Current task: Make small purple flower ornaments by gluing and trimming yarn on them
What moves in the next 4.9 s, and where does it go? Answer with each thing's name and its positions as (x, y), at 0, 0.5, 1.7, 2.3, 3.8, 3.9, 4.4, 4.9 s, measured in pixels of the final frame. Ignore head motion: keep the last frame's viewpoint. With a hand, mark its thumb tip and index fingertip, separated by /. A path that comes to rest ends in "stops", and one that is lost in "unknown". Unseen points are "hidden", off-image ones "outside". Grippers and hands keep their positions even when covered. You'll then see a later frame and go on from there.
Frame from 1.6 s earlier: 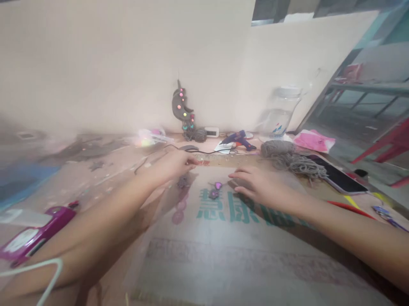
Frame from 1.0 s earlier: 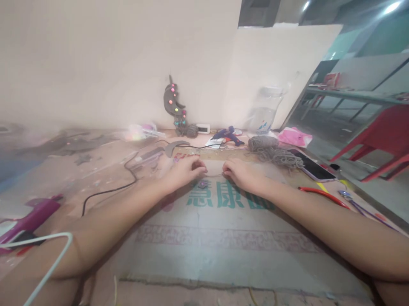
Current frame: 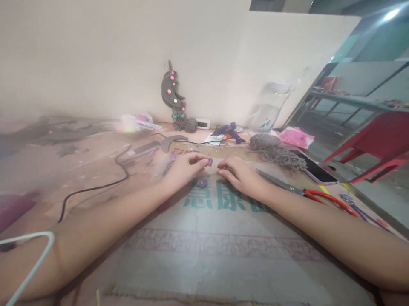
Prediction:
blue hot glue gun: (228, 132) (228, 132) hidden (248, 152) (245, 158) stops
right hand: (220, 170)/(219, 170) (231, 167)/(227, 162) unknown

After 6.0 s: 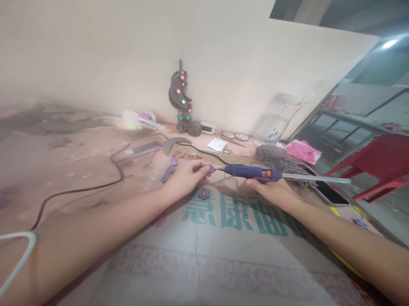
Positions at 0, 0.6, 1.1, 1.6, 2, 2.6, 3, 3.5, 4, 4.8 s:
blue hot glue gun: (255, 173) (254, 175) (256, 173) (251, 172) (268, 151) (235, 128) (231, 137) stops
strand of gray yarn: (235, 181) (235, 181) (235, 181) (235, 181) (235, 181) (235, 181) (235, 181) (235, 181) (230, 178) (222, 174)
right hand: (242, 180)/(241, 179) (242, 181)/(242, 181) (243, 180)/(240, 179) (241, 178)/(245, 184) (256, 158)/(247, 166) (232, 134)/(234, 136) (230, 143)/(233, 145) (254, 143)/(243, 150) (217, 184)/(216, 185) (227, 176)/(226, 178)

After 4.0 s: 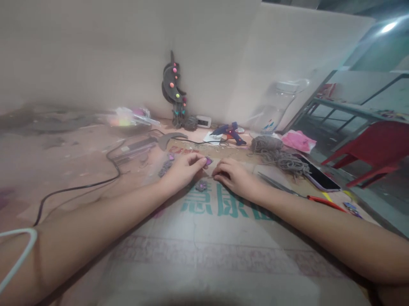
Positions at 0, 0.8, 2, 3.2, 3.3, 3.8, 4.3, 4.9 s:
small purple flower ornament: (208, 162) (210, 165) (211, 166) (213, 172) stops
strand of gray yarn: (225, 169) (218, 165) (220, 166) (218, 172) stops
left hand: (208, 160)/(206, 166) (211, 164)/(209, 170) (213, 167)/(209, 169) (215, 173)/(213, 176) stops
right hand: (214, 176)/(213, 177) (222, 168)/(222, 170) (226, 166)/(224, 168) (222, 173)/(219, 172) stops

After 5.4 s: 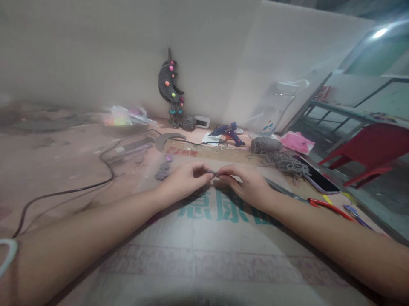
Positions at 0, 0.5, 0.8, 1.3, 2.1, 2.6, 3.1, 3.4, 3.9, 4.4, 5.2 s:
strand of gray yarn: (217, 174) (217, 176) (217, 176) (224, 167) (223, 169) (224, 171) (226, 173) (222, 170) (216, 170) (213, 171) (214, 166)
small thread snips: (131, 153) (131, 153) (131, 153) (131, 153) (131, 153) (166, 153) (205, 153) (232, 152) (226, 168) (222, 171) (221, 171)
right hand: (222, 176)/(219, 176) (223, 175)/(220, 175) (221, 176)/(219, 177) (234, 163)/(232, 151) (178, 129)/(187, 137) (112, 156)/(119, 159) unknown

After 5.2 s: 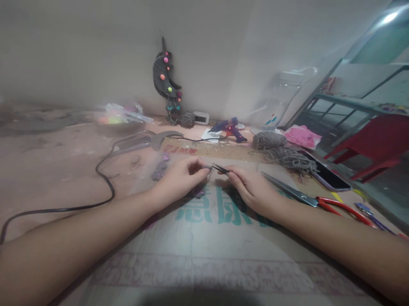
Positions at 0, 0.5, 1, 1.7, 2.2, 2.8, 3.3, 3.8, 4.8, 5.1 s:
small purple flower ornament: (209, 169) (208, 169) (209, 169) (212, 172) (213, 174) (211, 171) (212, 172) (211, 171) (213, 174) (215, 176)
strand of gray yarn: (213, 165) (213, 166) (216, 165) (221, 167) (220, 172) (218, 168) hidden hidden (222, 167) (224, 168)
small thread snips: (222, 169) (220, 170) (221, 170) (248, 154) (239, 166) (231, 162) (224, 171) (222, 172) (253, 144) (243, 157)
left hand: (211, 171)/(206, 175) (210, 171)/(205, 175) (210, 170)/(206, 174) (212, 173)/(210, 175) (214, 176)/(217, 176) (211, 169)/(209, 168) (213, 174)/(209, 173) (213, 172)/(208, 172) (214, 173)/(213, 171) (215, 174)/(216, 176)
right hand: (229, 174)/(217, 172) (227, 175)/(217, 173) (228, 175)/(217, 172) (242, 162)/(234, 159) (229, 172)/(216, 164) (237, 164)/(225, 169) (229, 174)/(221, 180) (228, 175)/(221, 181) (255, 146)/(240, 152) (234, 163)/(229, 164)

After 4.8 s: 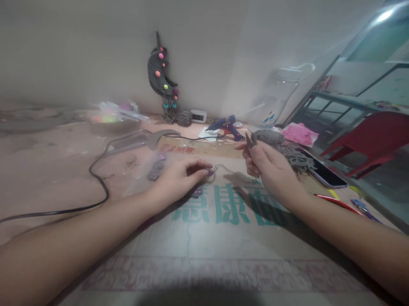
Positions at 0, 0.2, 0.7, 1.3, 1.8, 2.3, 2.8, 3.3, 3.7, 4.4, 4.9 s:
strand of gray yarn: (219, 166) (221, 167) (218, 173) (218, 176) (219, 168) (220, 167) (218, 176) (218, 178) (218, 180) (222, 169) (220, 175)
small thread snips: (251, 142) (241, 155) (238, 165) (241, 179) (236, 185) (236, 178) (232, 174) (231, 175) (228, 179) (242, 164) (235, 173)
left hand: (211, 172)/(211, 170) (213, 173)/(214, 175) (212, 173)/(210, 170) (212, 174)/(209, 171) (212, 173)/(208, 172) (212, 177)/(211, 174) (214, 176)/(213, 175) (215, 177)/(213, 180) (215, 180)/(212, 184) (215, 174)/(212, 178) (215, 174)/(212, 176)
right hand: (253, 144)/(238, 151) (232, 161)/(227, 162) (223, 174)/(222, 176) (228, 178)/(216, 173) (228, 180)/(212, 177) (224, 178)/(215, 178) (220, 176)/(216, 181) (219, 179)/(221, 184) (219, 182)/(221, 180) (229, 165)/(226, 168) (220, 178)/(215, 172)

